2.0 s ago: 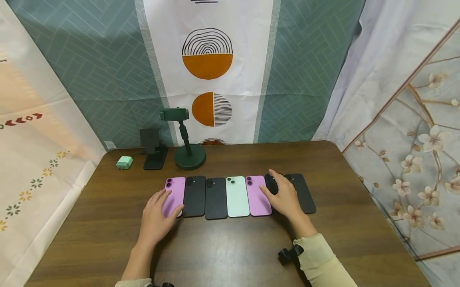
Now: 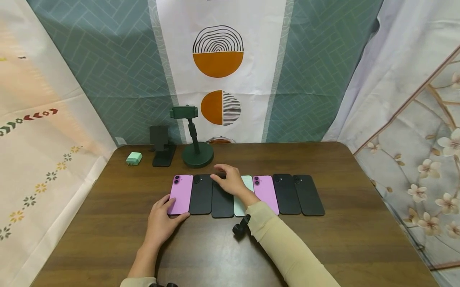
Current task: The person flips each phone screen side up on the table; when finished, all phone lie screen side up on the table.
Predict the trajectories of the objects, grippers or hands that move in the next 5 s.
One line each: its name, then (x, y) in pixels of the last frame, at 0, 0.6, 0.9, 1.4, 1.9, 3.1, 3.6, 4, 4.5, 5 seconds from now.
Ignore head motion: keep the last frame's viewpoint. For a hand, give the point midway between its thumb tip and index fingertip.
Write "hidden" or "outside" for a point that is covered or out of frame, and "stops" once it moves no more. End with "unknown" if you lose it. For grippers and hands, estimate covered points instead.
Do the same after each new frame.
left hand: (179, 207) (177, 206) (177, 206) (177, 206) (177, 207) (179, 203) (178, 202) (175, 201) (168, 202) (165, 203)
right hand: (210, 172) (197, 174) (192, 176) (187, 178) (187, 178) (184, 178) stops

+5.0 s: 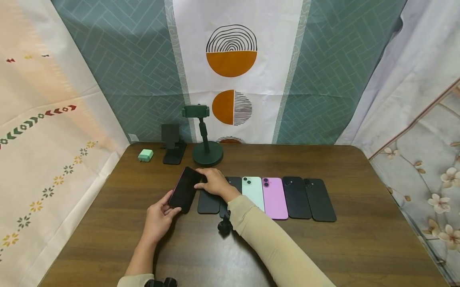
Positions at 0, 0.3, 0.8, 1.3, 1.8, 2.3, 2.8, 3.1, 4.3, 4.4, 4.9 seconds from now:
left hand: (174, 201) (174, 202) (176, 205) (177, 203) (181, 198) (195, 200) (208, 206) (210, 205) stops
right hand: (192, 178) (192, 178) (192, 178) (192, 177) (202, 173) (214, 171) (218, 174) (216, 176) (215, 180) stops

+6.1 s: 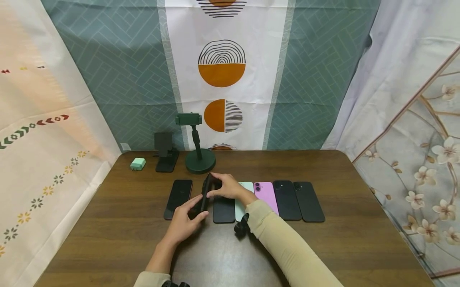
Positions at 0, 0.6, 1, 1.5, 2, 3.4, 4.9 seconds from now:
left hand: (203, 204) (200, 203) (197, 202) (192, 205) (194, 208) (208, 211) (232, 212)
right hand: (206, 184) (202, 184) (201, 184) (201, 186) (201, 188) (213, 182) (228, 187)

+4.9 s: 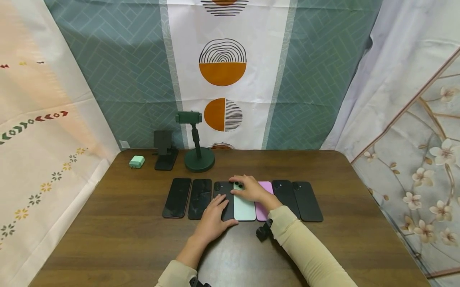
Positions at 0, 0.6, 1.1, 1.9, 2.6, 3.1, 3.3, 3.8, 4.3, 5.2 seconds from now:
left hand: (231, 211) (231, 209) (226, 203) (218, 197) (214, 202) (217, 209) (217, 211) (218, 212) (219, 212) (234, 207)
right hand: (227, 186) (230, 185) (226, 183) (223, 183) (224, 184) (225, 185) (225, 186) (225, 185) (225, 185) (242, 179)

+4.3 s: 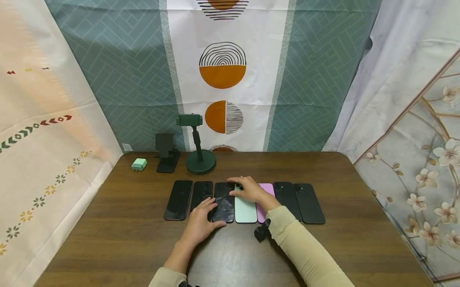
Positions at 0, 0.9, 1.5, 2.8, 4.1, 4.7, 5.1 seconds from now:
left hand: (220, 214) (235, 209) (246, 208) (251, 212) (251, 206) (249, 203) (246, 200)
right hand: (226, 187) (243, 181) (248, 184) (247, 185) (249, 184) (246, 184) (244, 184)

